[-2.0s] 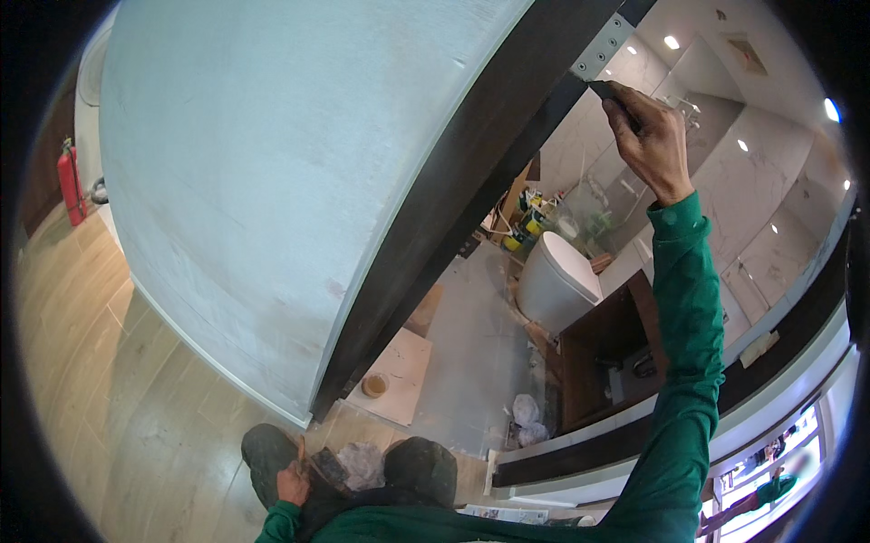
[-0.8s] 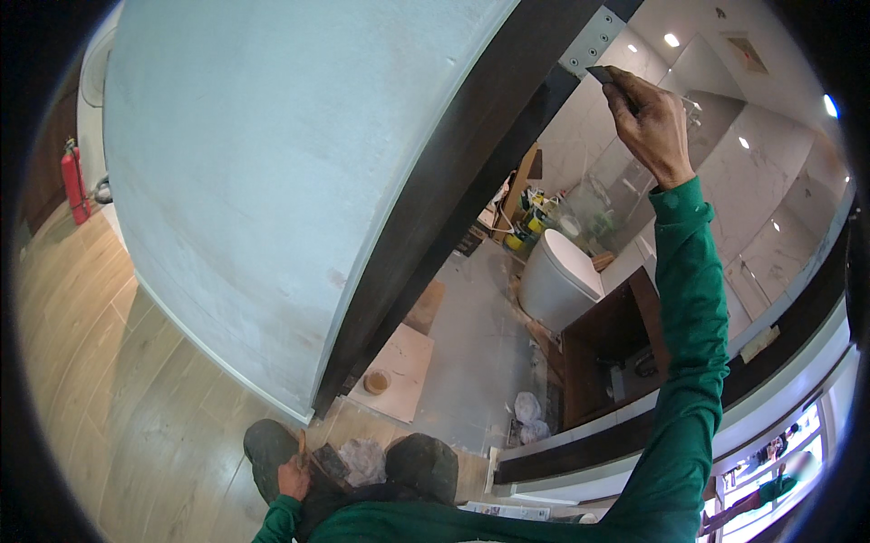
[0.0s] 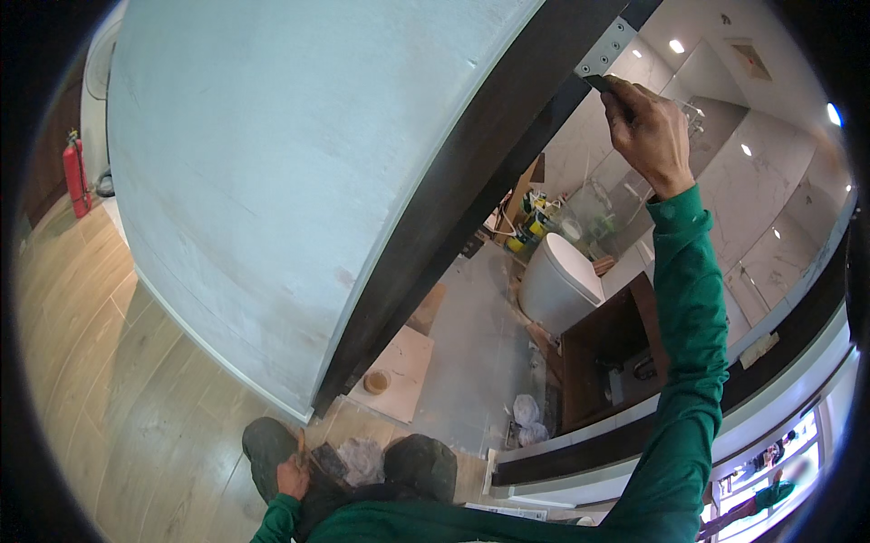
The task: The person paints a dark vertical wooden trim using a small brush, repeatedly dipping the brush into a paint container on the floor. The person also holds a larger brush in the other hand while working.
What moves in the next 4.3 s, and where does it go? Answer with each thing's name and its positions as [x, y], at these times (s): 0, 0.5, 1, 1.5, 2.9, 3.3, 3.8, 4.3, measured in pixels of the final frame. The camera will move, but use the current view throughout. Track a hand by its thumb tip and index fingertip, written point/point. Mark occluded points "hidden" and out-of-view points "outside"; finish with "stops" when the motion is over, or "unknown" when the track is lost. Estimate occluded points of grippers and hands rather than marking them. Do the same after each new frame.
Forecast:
yellow and black utility knife: [609, 90] [616, 99] [611, 87] [606, 85] [600, 82] [627, 105] [631, 95] [626, 90]
right hand: [611, 98]/[606, 83] [611, 101]/[607, 86] [605, 89]/[614, 84] [602, 86]/[613, 83] [599, 84]/[607, 77] [617, 106]/[621, 105] [620, 93]/[627, 92] [616, 92]/[622, 90]

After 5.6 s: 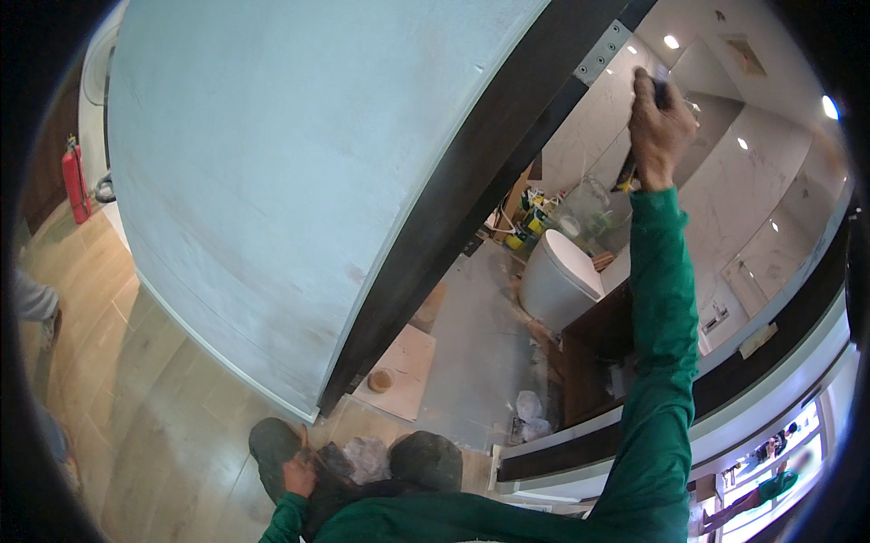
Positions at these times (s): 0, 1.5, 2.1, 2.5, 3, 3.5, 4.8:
yellow and black utility knife: [642, 136] outside outside outside outside outside [529, 542]
wide flat brush with orange bristles: [303, 443] [365, 467] [369, 459] [364, 458] [358, 452] [364, 448] [356, 453]
left hand: [313, 456]/[306, 459] [370, 485]/[368, 486] [371, 475]/[368, 476] [366, 476]/[362, 477] [359, 472]/[356, 474] [365, 465]/[359, 471] [357, 471]/[351, 478]
right hand: [638, 68]/[643, 83] [449, 533]/outside [511, 527]/[510, 534] [513, 520]/[522, 526] outside outside [532, 540]/outside

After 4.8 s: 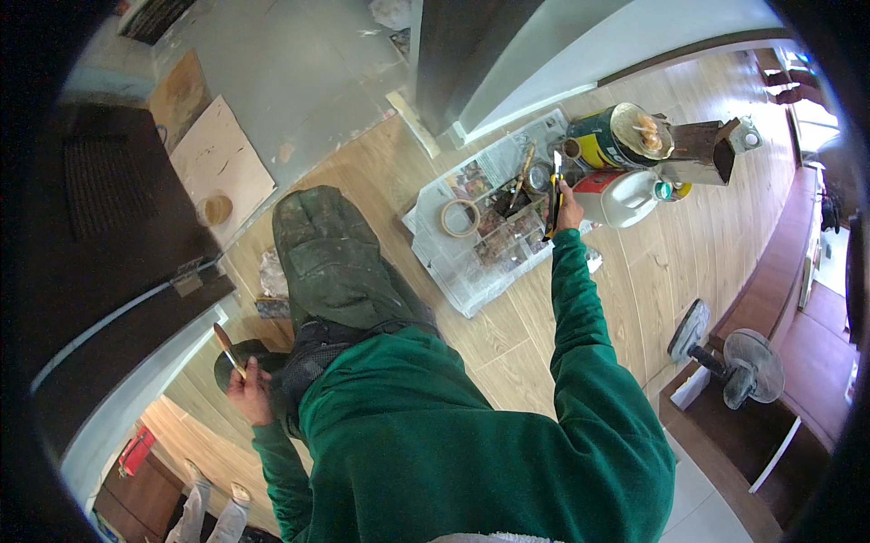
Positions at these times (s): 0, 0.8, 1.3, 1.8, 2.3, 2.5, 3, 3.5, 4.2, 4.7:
yellow and black utility knife: [553, 201] hidden hidden [562, 179] [562, 179] [562, 179] [562, 179] [562, 179] [562, 179] hidden
wide flat brush with orange bristles: [230, 352] [235, 355] [236, 353] [225, 360] [224, 354] [223, 356] [225, 356] [227, 353] [230, 373] [238, 375]
thin yellow-handled paintbrush: [522, 176] [522, 176] [522, 176] [528, 196] [542, 205] [539, 208] [539, 205] [535, 195] [561, 201] [331, 176]
left hand: [249, 358]/[253, 369] [253, 361]/[258, 368] [254, 360]/[258, 364] [246, 366]/[250, 375] [241, 359]/[247, 368] [240, 360]/[247, 369] [243, 359]/[250, 370] [250, 360]/[254, 366] [243, 375]/[249, 376] [248, 381]/[254, 383]
right hand: [563, 185]/[552, 194] [536, 169]/[544, 165] [527, 152]/[539, 158] [533, 183]/[540, 188] [549, 199]/[546, 200] [543, 203]/[539, 202] [545, 198]/[543, 195] [542, 197]/[542, 192] [592, 203]/[581, 205] [391, 145]/[371, 151]

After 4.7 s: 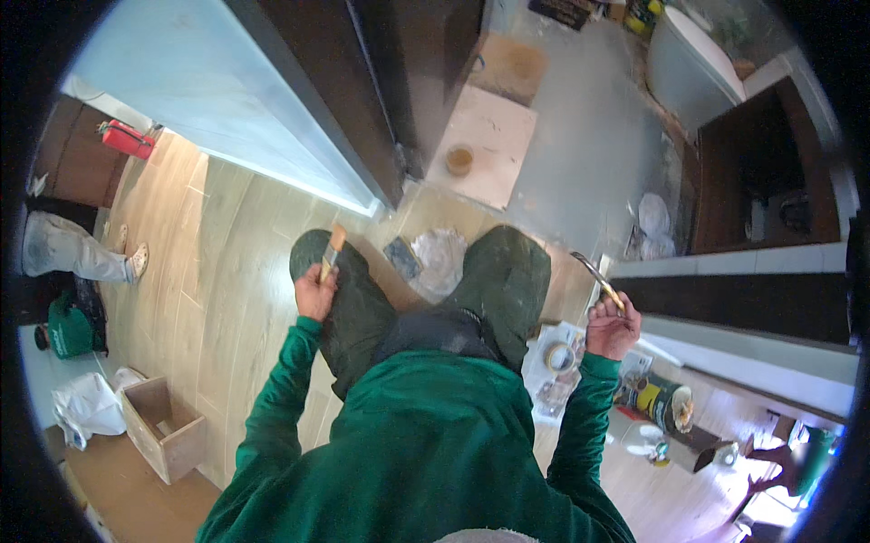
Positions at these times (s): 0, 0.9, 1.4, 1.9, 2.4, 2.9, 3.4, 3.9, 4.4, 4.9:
thin yellow-handled paintbrush: [602, 282] [440, 34] [400, 72] [405, 68] [403, 71] [405, 57] [402, 63] [401, 45] [401, 47] [407, 73]
right hand: [632, 306]/[622, 296] [440, 45]/[434, 10] [393, 77]/[383, 51] [397, 75]/[386, 45] [391, 77]/[382, 47] [399, 68]/[388, 39] [393, 67]/[382, 38] [395, 58]/[388, 28] [389, 52]/[384, 21] [398, 79]/[394, 54]

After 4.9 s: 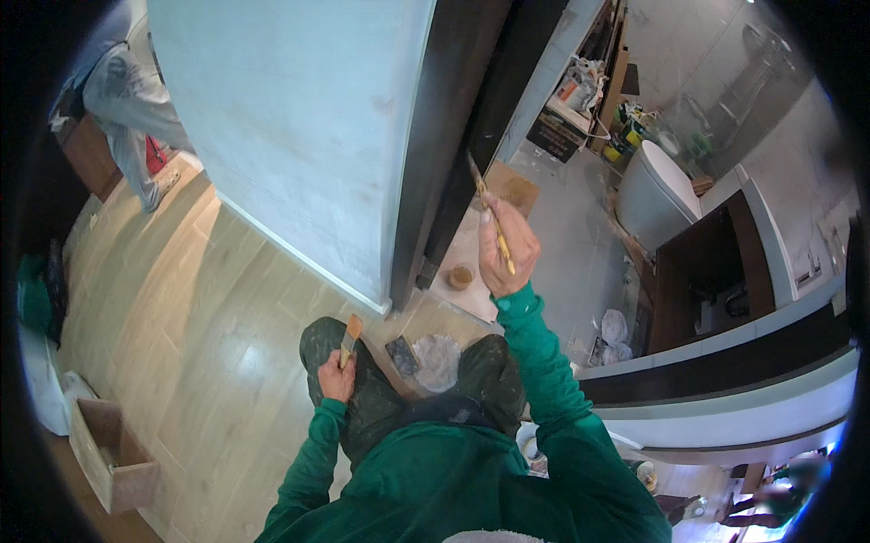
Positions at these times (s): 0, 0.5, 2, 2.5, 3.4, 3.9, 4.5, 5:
wide flat brush with orange bristles: [349, 339] [350, 340] [341, 340] [407, 345] [549, 356] [484, 318] [460, 307] [448, 299]
thin yellow-handled paintbrush: [491, 214] [482, 225] [551, 497] [527, 496] [612, 413] [634, 384] [561, 362] [559, 357]
dark paint palette with taped edges: hidden hidden [572, 464] [552, 470] [576, 398] [526, 348] [506, 331] [497, 326]
left hand: [352, 355]/[346, 359] [353, 356]/[348, 357] [347, 353]/[338, 363] [416, 364]/[414, 368] [558, 384]/[552, 383] [510, 351]/[502, 345] [487, 339]/[477, 334] [478, 331]/[468, 330]
right hand: [488, 219]/[492, 200] [481, 234]/[482, 211] [569, 473]/[558, 474] [553, 479]/[550, 490] [589, 404]/[588, 414] [680, 362]/[635, 354] [583, 336]/[549, 357] [575, 337]/[545, 352]

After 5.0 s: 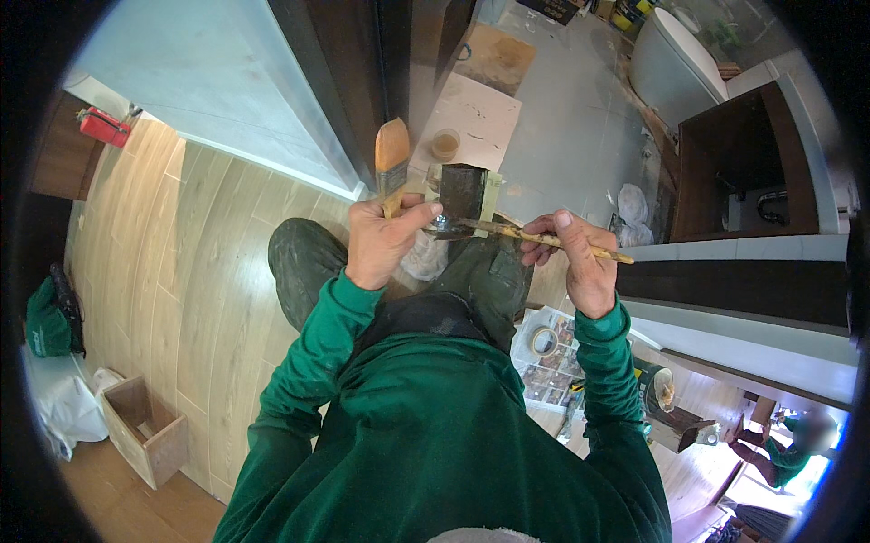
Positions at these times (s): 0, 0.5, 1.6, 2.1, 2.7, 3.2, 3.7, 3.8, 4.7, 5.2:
wide flat brush with orange bristles: [391, 170] [342, 201] [261, 292] stops
thin yellow-handled paintbrush: [545, 239] [533, 211] [415, 110] [414, 114] [413, 112] [414, 112] [411, 117] [412, 124] [409, 119] [409, 127]
dark paint palette with taped edges: [464, 198] [403, 218] [311, 282] stops
left hand: [435, 207]/[426, 206] [380, 226]/[373, 229] [293, 298]/[293, 300] stops
right hand: [566, 211]/[528, 231] [571, 196]/[533, 201] [413, 114]/[412, 96] [410, 115]/[409, 97] [410, 112]/[411, 97] [412, 113]/[411, 100] [410, 119]/[409, 104] [410, 122]/[408, 107] [409, 124]/[408, 108] [405, 128]/[405, 111]

